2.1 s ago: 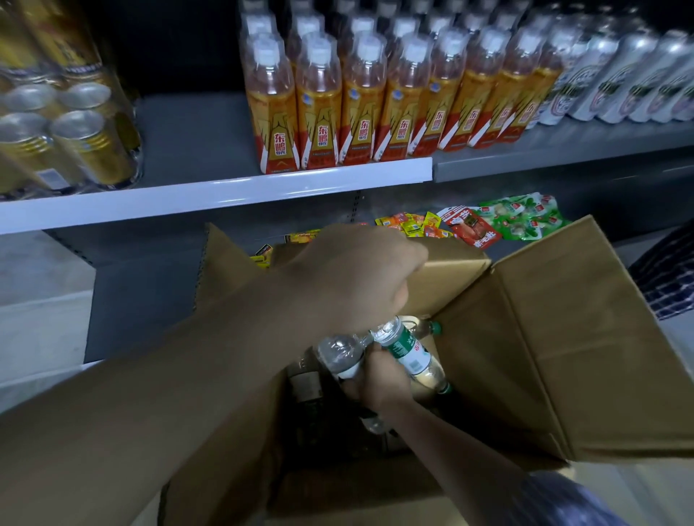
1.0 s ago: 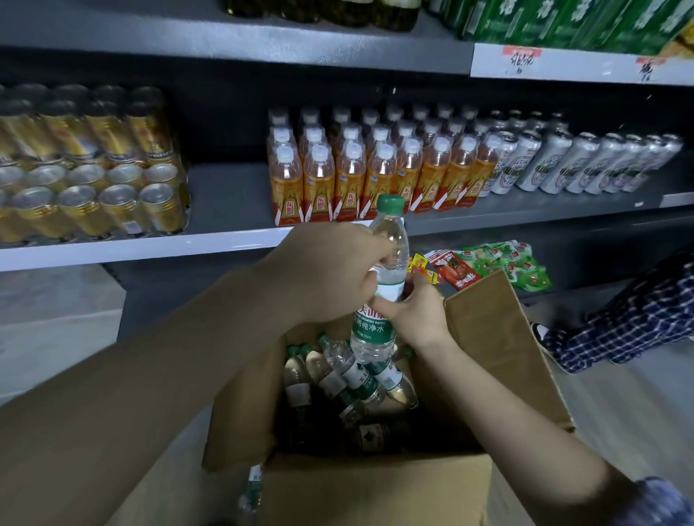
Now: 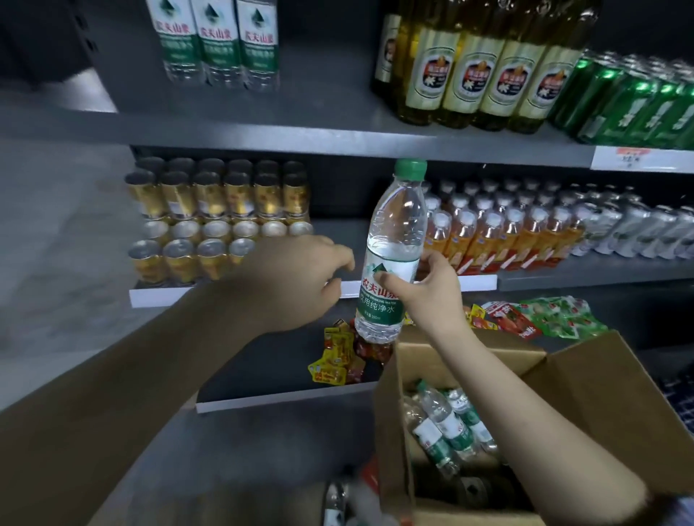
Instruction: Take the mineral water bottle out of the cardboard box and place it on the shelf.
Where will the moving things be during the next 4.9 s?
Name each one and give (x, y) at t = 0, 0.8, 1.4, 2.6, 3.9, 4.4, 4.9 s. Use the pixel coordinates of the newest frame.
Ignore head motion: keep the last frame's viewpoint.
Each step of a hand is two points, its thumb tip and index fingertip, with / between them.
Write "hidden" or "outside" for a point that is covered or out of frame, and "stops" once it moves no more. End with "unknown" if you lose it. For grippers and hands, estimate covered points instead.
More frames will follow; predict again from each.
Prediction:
clear water bottle with green cap: (393, 255) (286, 128) (299, 9) (284, 15) (277, 9) (272, 9) (276, 14)
left hand: (342, 263)/(358, 254) (194, 187)/(219, 183) (213, 94)/(233, 94) (223, 61)/(239, 61) (259, 58)/(271, 32) (249, 57)/(263, 25) (225, 84)/(244, 64)
right hand: (377, 273)/(405, 254) (273, 158)/(302, 139) (285, 42)/(307, 24) (278, 44)/(296, 25) (308, 75)/(284, 44) (304, 75)/(278, 38) (271, 89)/(293, 60)

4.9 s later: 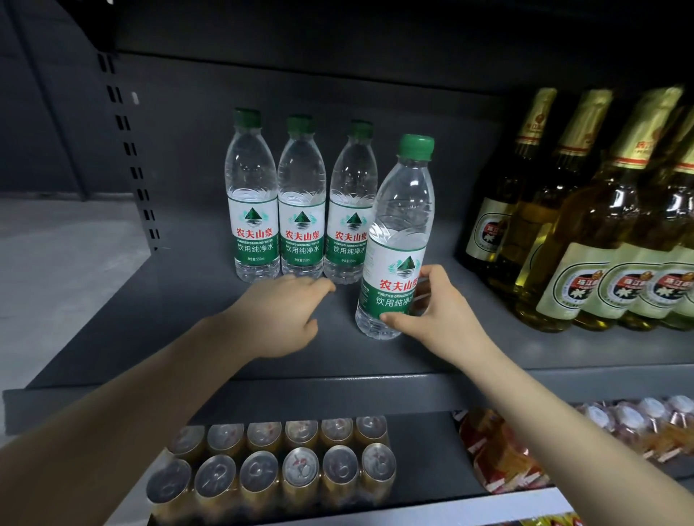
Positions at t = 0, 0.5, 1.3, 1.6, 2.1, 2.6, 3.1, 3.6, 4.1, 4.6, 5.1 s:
clear water bottle with green cap: (396, 239) (396, 238) (399, 219) (397, 212) stops
left hand: (317, 309)/(338, 276) (316, 310)/(336, 279) (321, 305)/(343, 280) (331, 302)/(351, 277) (335, 300)/(356, 276) (335, 304)/(354, 279) (338, 318)/(354, 287) (343, 386)/(362, 343) outside/(402, 512) outside outside
right hand: (378, 315)/(405, 276) (379, 315)/(404, 278) (386, 285)/(408, 255) (384, 274)/(407, 249) (382, 266)/(405, 243) (389, 271)/(410, 242) (402, 290)/(420, 257) (426, 328)/(451, 307) (497, 477)/(522, 438) outside outside

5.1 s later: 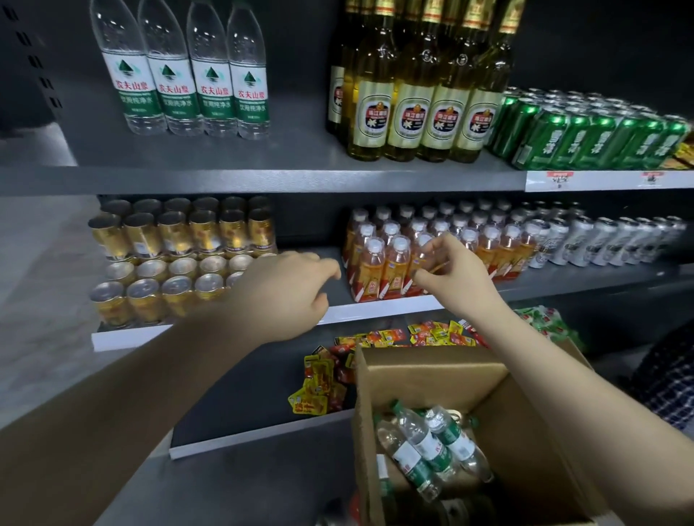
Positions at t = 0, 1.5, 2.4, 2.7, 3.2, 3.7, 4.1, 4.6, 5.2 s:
left hand: (329, 275)/(347, 256) (487, 371)/(485, 354) (476, 411)/(479, 396) (473, 421)/(478, 405) (465, 439)/(473, 421) (475, 441)/(466, 438) (457, 447)/(471, 431) (453, 448)/(463, 427) (457, 439)/(467, 415)
right hand: (413, 271)/(421, 254) (561, 381)/(559, 363) (528, 450)/(519, 428) (512, 461)/(502, 441) (502, 468)/(491, 449) (503, 459)/(491, 441) (505, 458)/(492, 441) (506, 461)/(494, 440) (509, 455)/(498, 434)

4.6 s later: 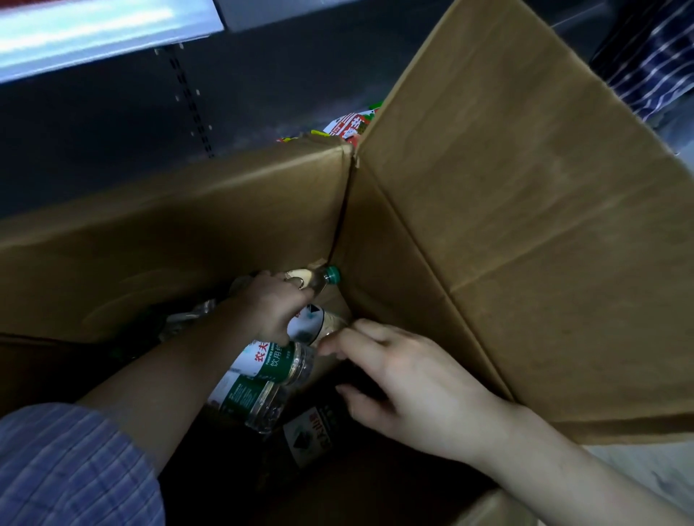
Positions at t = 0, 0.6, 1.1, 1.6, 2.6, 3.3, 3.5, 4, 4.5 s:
clear water bottle with green cap: (309, 323) (297, 320) (267, 279) hidden hidden hidden hidden hidden hidden
left hand: (293, 337)/(309, 294) (276, 338)/(294, 281) (239, 330)/(247, 226) unknown
right hand: (341, 392)/(314, 347) (327, 409)/(299, 352) unknown

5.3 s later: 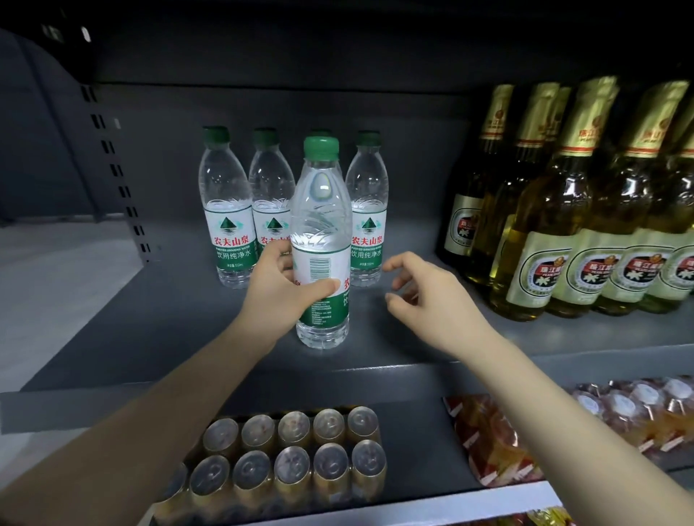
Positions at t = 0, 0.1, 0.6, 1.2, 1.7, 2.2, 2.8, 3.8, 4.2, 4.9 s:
clear water bottle with green cap: (321, 242) (321, 244) (318, 247) (313, 248) (291, 252) (271, 253) (262, 255) (265, 249) (255, 247) (227, 237)
left hand: (333, 284)/(308, 242) (338, 286)/(309, 243) (309, 297)/(310, 254) (288, 278)/(312, 251) (248, 291)/(274, 268) (246, 315)/(257, 268) (255, 313)/(260, 267) (269, 306)/(260, 265) (266, 291)/(248, 248) (236, 288)/(219, 232)
right hand: (384, 294)/(380, 268) (382, 293)/(378, 268) (379, 297)/(371, 268) (345, 313)/(332, 262) (345, 304)/(309, 257) (334, 297)/(293, 264) (333, 321)/(298, 275) (319, 314)/(308, 287) (310, 319)/(289, 279) (264, 305)/(260, 279)

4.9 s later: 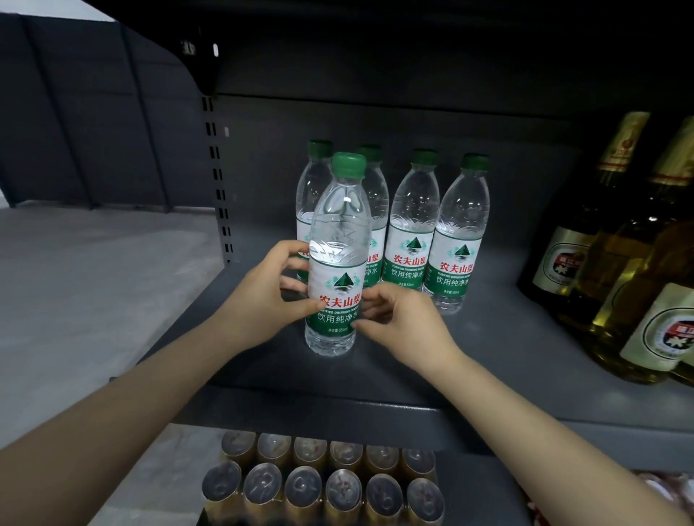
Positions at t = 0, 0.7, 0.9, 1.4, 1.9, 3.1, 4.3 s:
clear water bottle with green cap: (338, 256) (319, 243) (318, 241) (316, 237) (315, 239) (324, 253) (324, 253)
left hand: (327, 305)/(319, 247) (309, 291)/(303, 238) (308, 290)/(301, 236) (306, 290)/(300, 231) (299, 301)/(293, 259) (373, 464)/(384, 428) outside
right hand: (351, 325)/(348, 298) (327, 308)/(338, 286) (326, 306)/(338, 284) (323, 299)/(337, 279) (331, 304)/(340, 281) (440, 451)/(444, 416) outside

